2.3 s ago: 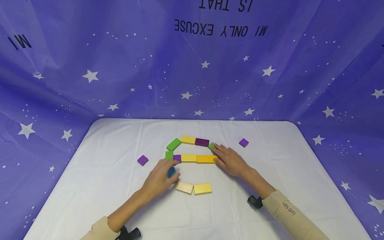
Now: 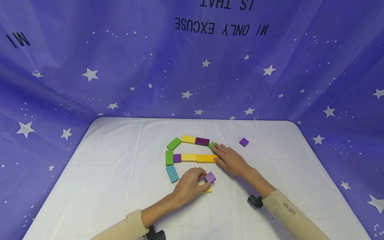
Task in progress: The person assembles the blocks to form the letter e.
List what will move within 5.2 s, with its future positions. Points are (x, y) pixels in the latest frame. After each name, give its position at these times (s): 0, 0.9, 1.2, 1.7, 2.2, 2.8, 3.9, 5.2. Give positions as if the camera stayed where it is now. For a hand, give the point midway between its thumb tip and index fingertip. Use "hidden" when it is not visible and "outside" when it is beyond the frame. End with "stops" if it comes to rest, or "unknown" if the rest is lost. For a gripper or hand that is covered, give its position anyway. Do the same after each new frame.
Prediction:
small purple square block: (210, 177) (216, 184) stops
small purple square block: (244, 142) (244, 142) (244, 142) (244, 142) (244, 142) (244, 142) (244, 142) (229, 176)
left hand: (208, 182) (213, 188) (213, 188) (207, 179) (177, 160) (172, 161) unknown

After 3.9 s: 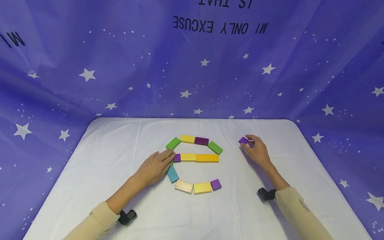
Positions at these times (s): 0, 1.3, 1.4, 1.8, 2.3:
small purple square block: (244, 141) (229, 176) (228, 180) (227, 182) (224, 181)
right hand: (244, 141) (230, 177) (230, 181) (228, 184) (225, 182)

